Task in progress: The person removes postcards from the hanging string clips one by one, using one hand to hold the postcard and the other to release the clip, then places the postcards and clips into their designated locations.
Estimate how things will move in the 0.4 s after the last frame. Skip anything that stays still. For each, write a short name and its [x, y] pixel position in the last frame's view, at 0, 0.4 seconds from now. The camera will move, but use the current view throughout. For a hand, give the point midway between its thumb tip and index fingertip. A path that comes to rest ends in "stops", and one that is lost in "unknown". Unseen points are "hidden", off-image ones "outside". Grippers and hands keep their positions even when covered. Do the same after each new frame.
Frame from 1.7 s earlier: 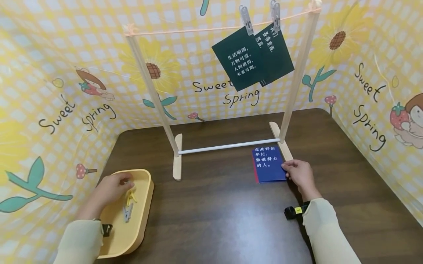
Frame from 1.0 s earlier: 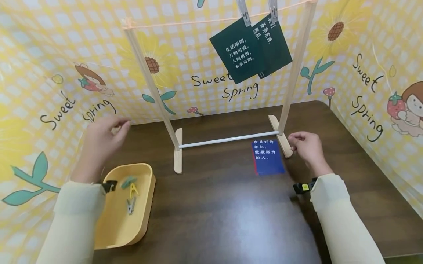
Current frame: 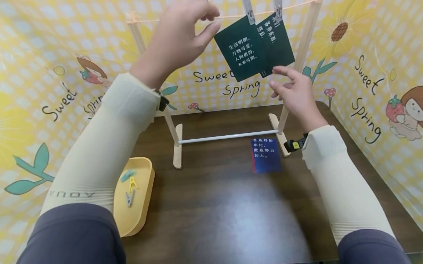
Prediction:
left hand: [212, 23] outside
right hand: [263, 76] [262, 64]

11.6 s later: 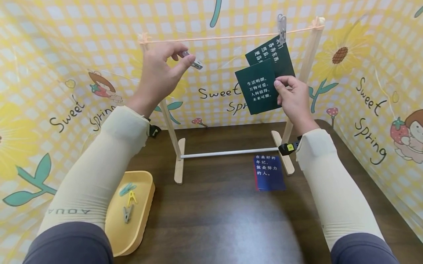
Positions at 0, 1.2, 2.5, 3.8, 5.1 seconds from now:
dark green postcard with four lines of white text: [258, 87] [264, 92] [269, 103] [269, 114] [273, 131]
grey clothespin: [192, 62] [184, 87] [156, 107] [128, 126] [119, 145]
left hand: [186, 57] [176, 83] [144, 102] [117, 122] [106, 140]
right hand: [266, 81] [271, 88] [277, 99] [276, 111] [280, 128]

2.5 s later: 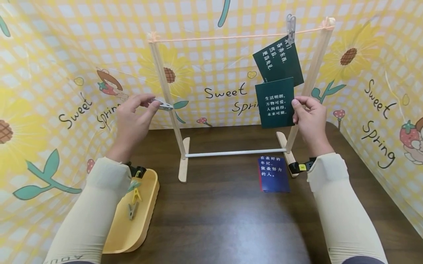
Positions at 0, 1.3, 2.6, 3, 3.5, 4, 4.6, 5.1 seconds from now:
dark green postcard with four lines of white text: [276, 103] [275, 115] [279, 132] [281, 137] [279, 141] [279, 148] [278, 154] [278, 156]
grey clothespin: [163, 106] [135, 124] [126, 142] [125, 151] [123, 158] [121, 164] [121, 174] [124, 183]
left hand: [152, 100] [124, 120] [113, 138] [112, 147] [112, 154] [112, 159] [114, 168] [123, 176]
right hand: [284, 100] [282, 112] [286, 129] [288, 132] [285, 137] [286, 144] [284, 150] [283, 152]

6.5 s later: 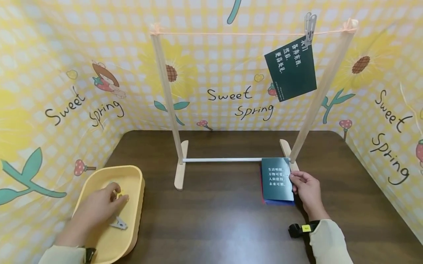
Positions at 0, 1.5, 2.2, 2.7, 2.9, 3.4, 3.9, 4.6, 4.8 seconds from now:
left hand: [120, 193] [128, 194] [128, 173] [135, 139] [140, 127] [146, 104] [162, 77] [194, 61] [204, 49]
right hand: [282, 174] [282, 173] [284, 167] [292, 150] [294, 143] [302, 128] [313, 108] [313, 87] [311, 83]

